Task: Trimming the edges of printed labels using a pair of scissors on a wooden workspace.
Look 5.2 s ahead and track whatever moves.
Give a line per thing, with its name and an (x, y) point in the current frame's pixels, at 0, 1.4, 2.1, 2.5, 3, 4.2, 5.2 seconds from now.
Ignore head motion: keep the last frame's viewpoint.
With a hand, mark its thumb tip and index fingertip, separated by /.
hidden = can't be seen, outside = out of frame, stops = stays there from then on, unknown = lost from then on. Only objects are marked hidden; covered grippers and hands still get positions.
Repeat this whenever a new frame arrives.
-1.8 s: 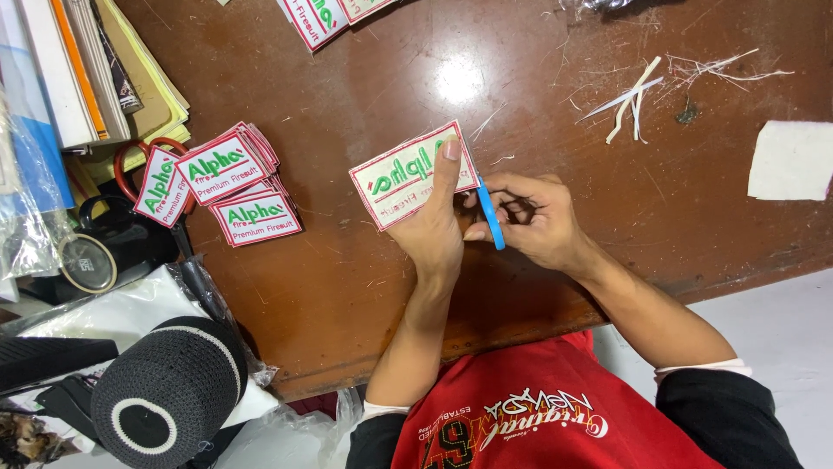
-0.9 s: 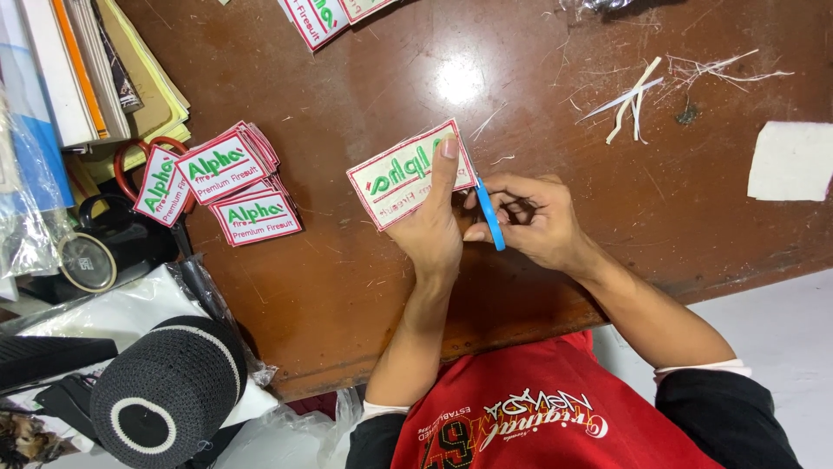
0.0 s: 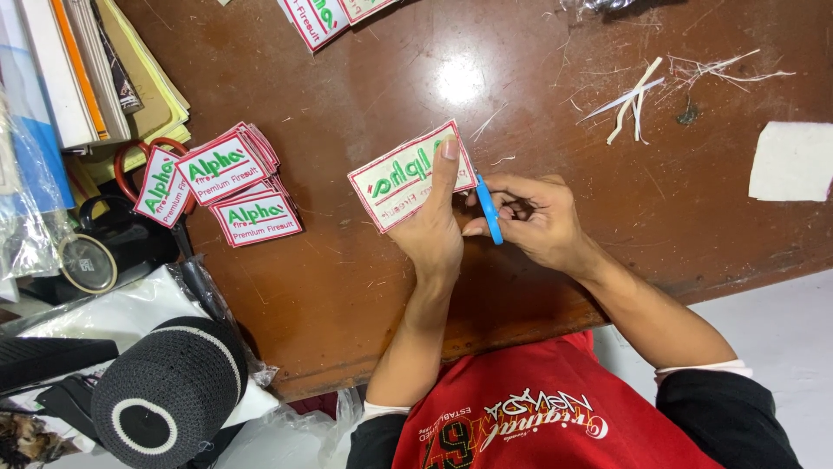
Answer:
left hand: (447, 144)/(443, 156) (462, 141)/(451, 160) (469, 144)/(455, 149) (469, 147)/(452, 146) (476, 153)/(447, 143) (449, 150)/(433, 147) (461, 148)/(441, 150)

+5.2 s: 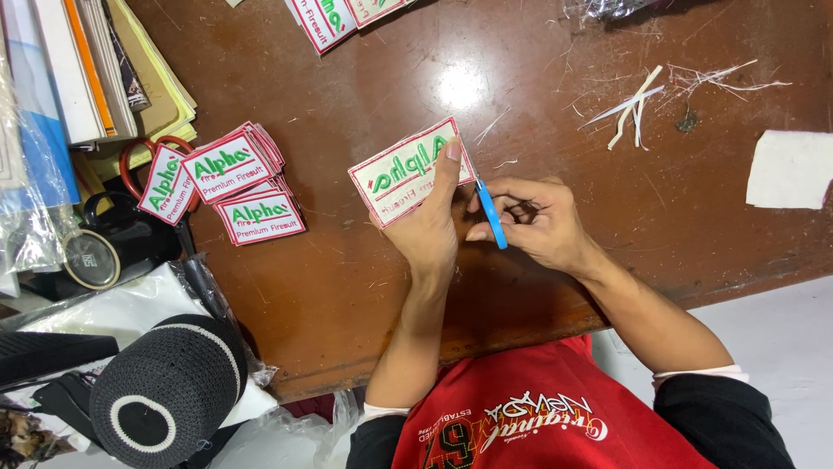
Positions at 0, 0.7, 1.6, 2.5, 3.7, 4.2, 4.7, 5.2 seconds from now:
red-bordered Alpha label: (411, 172) (406, 167) (468, 181) (408, 154) (401, 153) (397, 153) stops
blue-handled scissors: (482, 188) (512, 161) (569, 143) (496, 193) (484, 192) stops
left hand: (466, 150)/(446, 152) (450, 151)/(421, 138) (473, 173)/(446, 106) (458, 157)/(428, 144) (456, 152)/(430, 139) (447, 146)/(420, 133) stops
right hand: (467, 231)/(471, 204) (487, 200)/(492, 176) (517, 181)/(539, 157) (478, 244)/(482, 205) (468, 237)/(470, 204) stops

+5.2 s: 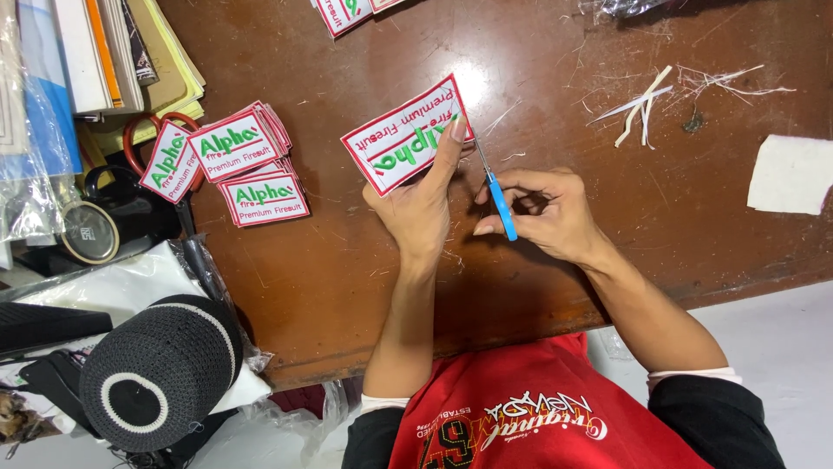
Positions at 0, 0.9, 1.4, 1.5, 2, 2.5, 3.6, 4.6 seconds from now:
left hand: (460, 129)/(430, 115) (468, 132)/(438, 118) (466, 133)/(433, 116) (465, 132)/(435, 115) (471, 135)/(441, 118) (478, 134)/(448, 117) (478, 141)/(449, 123) (474, 131)/(450, 120)

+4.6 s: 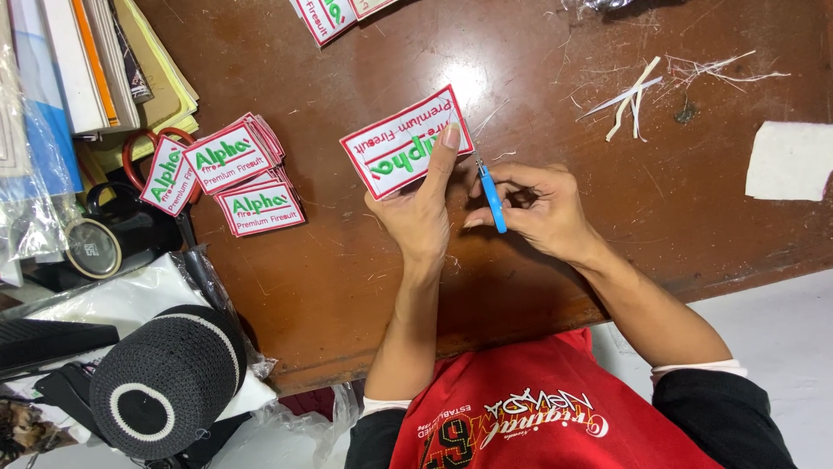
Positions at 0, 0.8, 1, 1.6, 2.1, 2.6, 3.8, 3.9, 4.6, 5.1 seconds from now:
red-bordered Alpha label: (407, 142) (415, 146) (414, 147) (418, 147) (423, 148) stops
left hand: (457, 133)/(433, 123) (464, 137)/(439, 127) (463, 137)/(439, 128) (466, 137)/(444, 130) (472, 140)/(447, 135) (474, 142)/(447, 132) (471, 144)/(439, 132) (471, 144)/(438, 131) (472, 140)/(449, 137) (480, 142)/(457, 139)

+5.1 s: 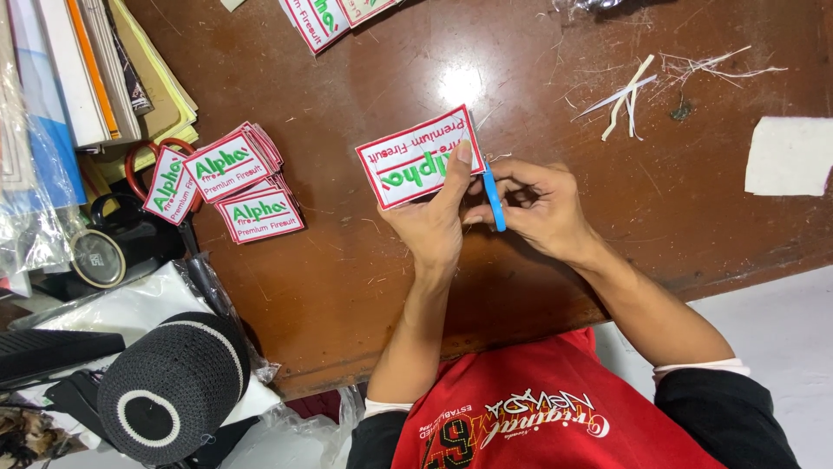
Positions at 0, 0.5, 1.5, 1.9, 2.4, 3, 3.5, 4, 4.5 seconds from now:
red-bordered Alpha label: (420, 156) (413, 157) (411, 183) (440, 198) (423, 258) (416, 245) (428, 233) (366, 234) (337, 226)
blue-handled scissors: (487, 171) (506, 150) (549, 142) (541, 161) (492, 178) (481, 182) (475, 199) (457, 217) (440, 248)
left hand: (471, 146)/(449, 144) (457, 156)/(423, 138) (437, 192)/(436, 171) (443, 223)/(463, 190) (439, 283)/(430, 268) (426, 268)/(423, 259) (373, 241)/(347, 184) (385, 237)/(382, 230) (373, 240)/(354, 223)
right hand: (463, 210)/(470, 189) (469, 196)/(479, 172) (502, 185)/(511, 153) (498, 206)/(501, 178) (455, 224)/(461, 200) (459, 236)/(454, 213) (449, 249)/(452, 214) (436, 261)/(438, 229) (429, 286)/(424, 255)

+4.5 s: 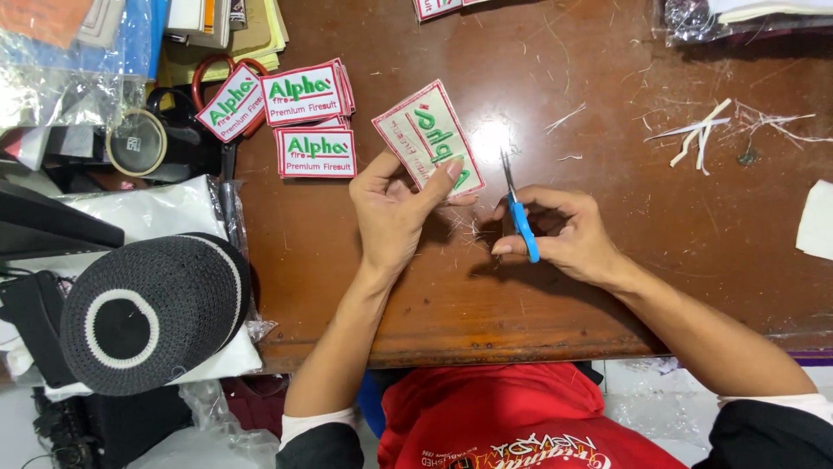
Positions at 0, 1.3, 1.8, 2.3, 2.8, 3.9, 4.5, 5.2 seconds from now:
red-bordered Alpha label: (428, 142) (440, 144) (433, 141) (437, 143) (435, 142) (490, 169) (492, 175) (502, 185)
blue-handled scissors: (515, 205) (514, 213) (506, 218) (507, 214) (507, 213) (568, 163) (565, 160) (572, 152)
left hand: (464, 164)/(443, 148) (479, 181)/(457, 156) (472, 175)/(448, 152) (473, 174)/(447, 150) (473, 175)/(445, 146) (520, 199)/(501, 171) (506, 175)/(497, 171) (505, 183)/(504, 176)
right hand: (492, 243)/(495, 211) (492, 255)/(496, 224) (491, 265)/(495, 236) (490, 259)/(496, 231) (489, 255)/(494, 231) (523, 194)/(543, 170) (518, 196)/(538, 167) (525, 191)/(550, 162)

